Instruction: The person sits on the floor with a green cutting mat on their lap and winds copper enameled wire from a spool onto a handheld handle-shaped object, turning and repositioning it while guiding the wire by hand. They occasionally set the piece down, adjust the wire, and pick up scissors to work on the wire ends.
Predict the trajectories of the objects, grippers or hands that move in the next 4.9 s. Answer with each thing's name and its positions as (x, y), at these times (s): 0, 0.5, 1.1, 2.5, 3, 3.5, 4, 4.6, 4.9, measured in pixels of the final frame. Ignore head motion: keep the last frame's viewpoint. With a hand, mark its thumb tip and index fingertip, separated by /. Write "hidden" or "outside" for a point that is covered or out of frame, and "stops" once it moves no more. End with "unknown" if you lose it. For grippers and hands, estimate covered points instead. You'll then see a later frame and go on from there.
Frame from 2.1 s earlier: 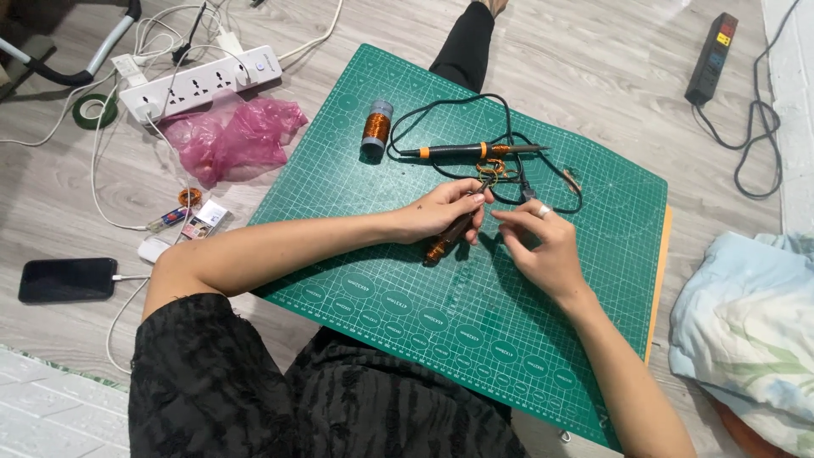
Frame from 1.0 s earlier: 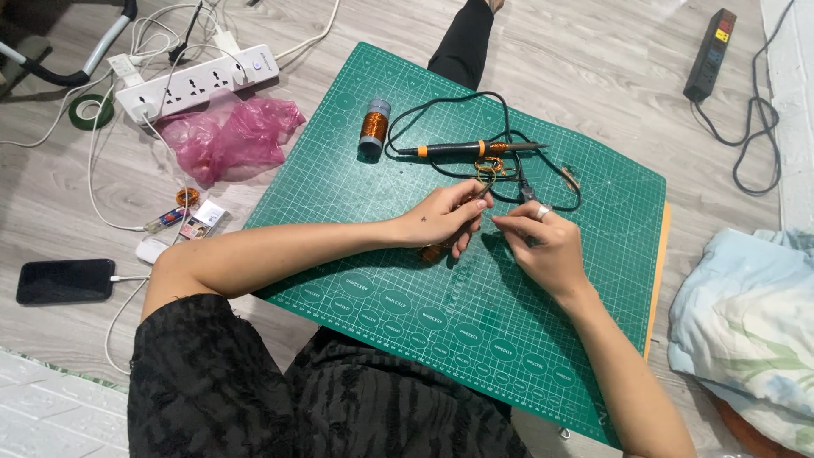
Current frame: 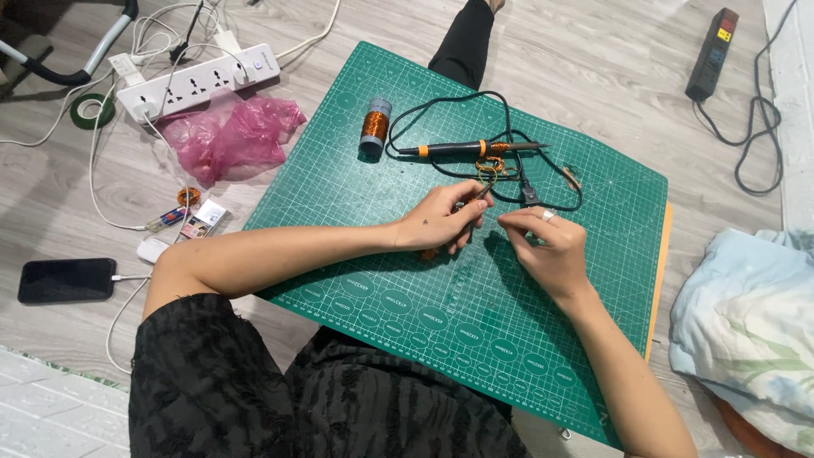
brown-handled screwdriver wrapped with copper wire: (460, 223) (460, 219) (429, 160) (380, 86) (375, 84) (378, 86) (403, 116) (401, 117) (388, 94)
left hand: (479, 199)/(490, 204) (481, 197)/(493, 199) (447, 134)/(462, 128) (398, 67)/(403, 57) (392, 65)/(398, 56) (395, 70)/(402, 60) (423, 99)/(432, 89) (422, 98)/(429, 89) (407, 81)/(413, 72)
right hand: (507, 220)/(500, 220) (513, 217)/(507, 219) (549, 199)/(542, 197) (648, 203)/(633, 222) (644, 206)/(639, 195) (556, 216)/(554, 213) (521, 210)/(545, 216) (552, 218)/(554, 241) (645, 199)/(636, 195)

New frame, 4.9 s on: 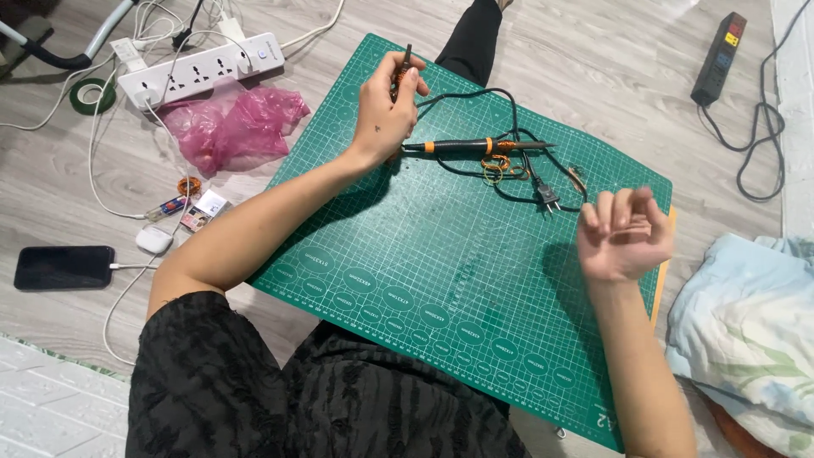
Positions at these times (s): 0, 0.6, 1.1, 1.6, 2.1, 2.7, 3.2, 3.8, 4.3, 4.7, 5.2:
brown-handled screwdriver wrapped with copper wire: (397, 87) (394, 87) (387, 80) (394, 86) (393, 88) (397, 95) (440, 150) (409, 132) (432, 176) (465, 198) (469, 226)
left hand: (417, 74)/(423, 65) (414, 71)/(420, 67) (405, 61)/(413, 53) (412, 73)/(420, 66) (409, 72)/(417, 69) (413, 81)/(422, 78) (454, 145)/(464, 148) (409, 87)/(424, 84) (448, 132)/(460, 132) (481, 196)/(495, 189) (487, 232)/(502, 222)
right hand: (652, 201)/(644, 197) (667, 204)/(705, 165) (602, 198)/(670, 159) (597, 203)/(620, 213) (597, 205)/(624, 219) (596, 203)/(624, 221) (555, 218)/(556, 251) (538, 218)/(542, 213) (521, 325)/(490, 284) (474, 246)/(472, 235) (489, 245)/(494, 239)

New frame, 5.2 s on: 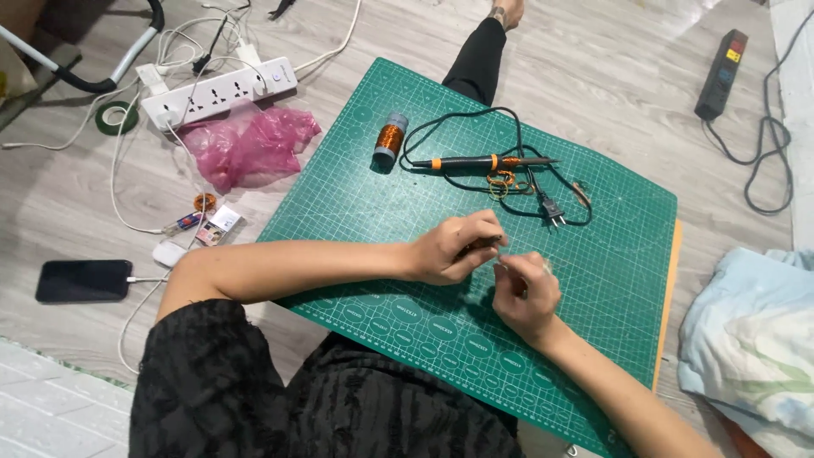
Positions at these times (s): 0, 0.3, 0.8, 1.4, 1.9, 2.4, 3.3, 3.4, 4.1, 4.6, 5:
brown-handled screwdriver wrapped with copper wire: (476, 243) (483, 231) (487, 228) (490, 234) (495, 270) (492, 261) (490, 220) (490, 221) (492, 258) (495, 258) (493, 240)
left hand: (493, 248)/(508, 238) (501, 236)/(509, 224) (497, 231)/(512, 218) (503, 237)/(514, 229) (505, 283)/(516, 250) (507, 273)/(514, 266) (499, 219)/(503, 212) (501, 222)/(505, 215) (505, 272)/(513, 236) (507, 270)/(514, 257) (507, 247)/(507, 242)
right hand: (496, 261)/(500, 255) (506, 246)/(503, 246) (511, 241)/(503, 240) (519, 241)/(507, 233) (522, 241)/(521, 240) (527, 241)/(533, 243) (520, 232)/(514, 232) (520, 231)/(515, 232) (528, 237)/(523, 232) (531, 238)/(530, 239) (521, 245)/(519, 247)

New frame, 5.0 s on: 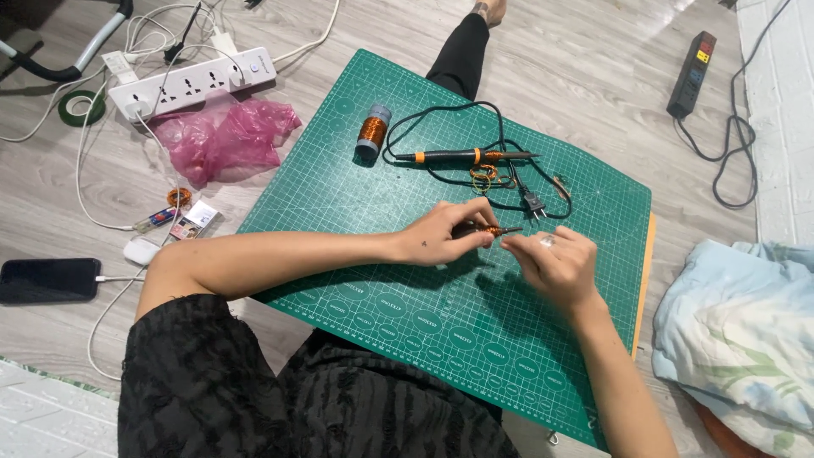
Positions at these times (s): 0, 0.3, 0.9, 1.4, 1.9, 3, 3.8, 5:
brown-handled screwdriver wrapped with copper wire: (478, 230) (475, 224) (478, 252) (476, 230) (477, 248) (473, 223) (478, 259) (477, 242)
left hand: (492, 237)/(492, 232) (488, 229)/(492, 222) (489, 262)/(503, 236) (491, 234)/(499, 229) (491, 257)/(498, 248) (487, 225)/(490, 223) (487, 271)/(493, 243) (490, 245)/(496, 243)

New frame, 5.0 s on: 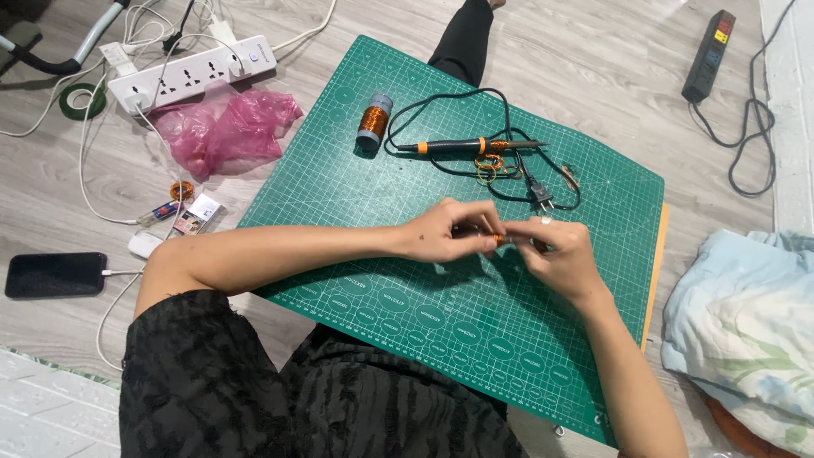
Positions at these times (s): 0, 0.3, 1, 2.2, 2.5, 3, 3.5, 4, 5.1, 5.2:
brown-handled screwdriver wrapped with copper wire: (481, 235) (480, 252) (480, 233) (485, 249) (483, 249) (483, 251) (483, 243) (478, 213) (482, 255) (481, 254)
left hand: (495, 238)/(501, 237) (492, 263)/(497, 244) (496, 239)/(497, 232) (495, 254)/(502, 229) (493, 255)/(503, 240) (494, 263)/(503, 253) (498, 251)/(502, 246) (489, 212)/(494, 208) (495, 263)/(498, 252) (492, 264)/(497, 243)
right hand: (514, 235)/(503, 231) (511, 229)/(511, 228) (513, 233)/(516, 236) (508, 225)/(510, 226) (508, 229)/(516, 233) (512, 233)/(513, 234) (518, 222)/(518, 222) (504, 223)/(500, 224) (504, 238)/(503, 235) (503, 236)/(503, 233)

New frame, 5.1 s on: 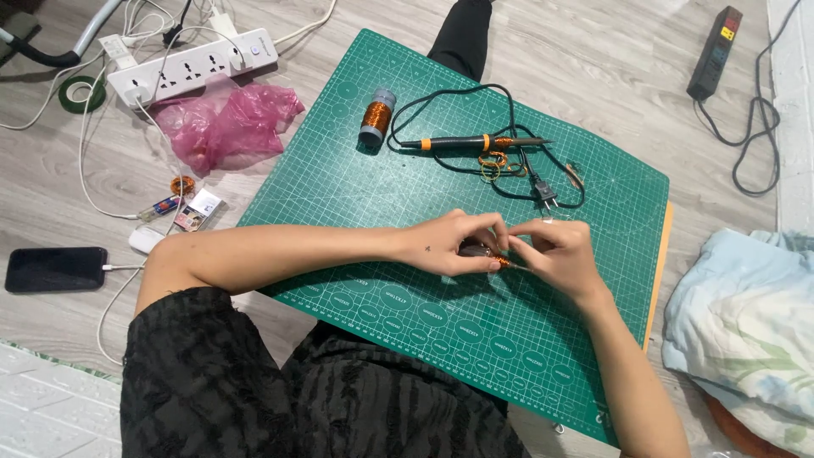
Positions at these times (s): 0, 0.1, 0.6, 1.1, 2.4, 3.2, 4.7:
left hand: (498, 263)/(502, 251) (495, 263)/(500, 242) (497, 256)/(495, 235) (498, 255)/(502, 249) (498, 250)/(503, 245) (493, 269)/(499, 247) (491, 255)/(505, 241)
right hand: (508, 237)/(506, 234) (507, 235)/(507, 232) (509, 232)/(515, 207) (511, 234)/(518, 232) (510, 234)/(502, 226) (513, 240)/(523, 250) (509, 255)/(519, 252)

